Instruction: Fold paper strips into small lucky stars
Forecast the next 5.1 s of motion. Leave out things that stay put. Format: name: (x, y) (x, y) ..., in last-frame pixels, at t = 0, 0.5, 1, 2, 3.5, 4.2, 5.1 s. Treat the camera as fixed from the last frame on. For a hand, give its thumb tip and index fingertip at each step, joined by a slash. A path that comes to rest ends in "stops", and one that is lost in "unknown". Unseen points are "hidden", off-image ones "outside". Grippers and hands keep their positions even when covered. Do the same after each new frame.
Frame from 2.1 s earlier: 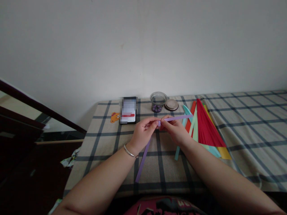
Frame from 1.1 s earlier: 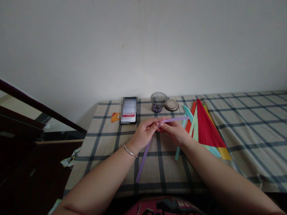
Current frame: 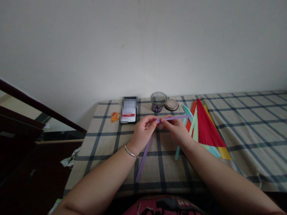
left hand: (158, 122)/(158, 118) (158, 121)/(160, 118) (159, 121)/(161, 119) (158, 124)/(162, 118) (159, 122)/(163, 119) (159, 123)/(164, 117) (158, 122)/(159, 120)

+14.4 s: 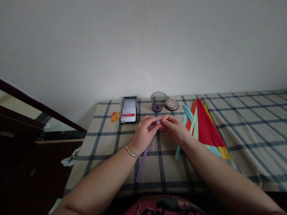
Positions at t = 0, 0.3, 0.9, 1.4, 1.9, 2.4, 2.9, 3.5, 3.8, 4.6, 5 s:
left hand: (159, 125)/(162, 119) (158, 124)/(160, 119) (158, 124)/(160, 119) (158, 123)/(160, 121) (159, 125)/(160, 125) (158, 125)/(157, 125) stops
right hand: (163, 120)/(163, 122) (161, 121)/(162, 121) (159, 122)/(162, 122) (159, 122)/(161, 122) (160, 119)/(159, 122) (160, 121)/(160, 120) (160, 121)/(161, 121) (160, 121)/(161, 120) (161, 121)/(162, 119) (162, 118)/(160, 119) (158, 124)/(158, 123)

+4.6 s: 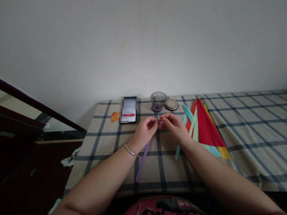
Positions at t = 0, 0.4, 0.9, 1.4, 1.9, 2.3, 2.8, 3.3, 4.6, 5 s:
left hand: (158, 123)/(158, 122) (156, 124)/(157, 123) (154, 125)/(157, 125) (154, 128)/(155, 128) (154, 127)/(156, 128) (156, 123)/(158, 122) (156, 124)/(158, 122) (157, 126)/(157, 123) (157, 124)/(159, 119) (158, 124)/(160, 119)
right hand: (162, 118)/(160, 119) (158, 124)/(158, 123) (160, 125)/(159, 126) (161, 127)/(160, 128) (161, 127)/(160, 128) (165, 121)/(164, 122) (161, 121)/(160, 122) (158, 123)/(159, 126) (162, 120)/(161, 121) (161, 121)/(161, 121)

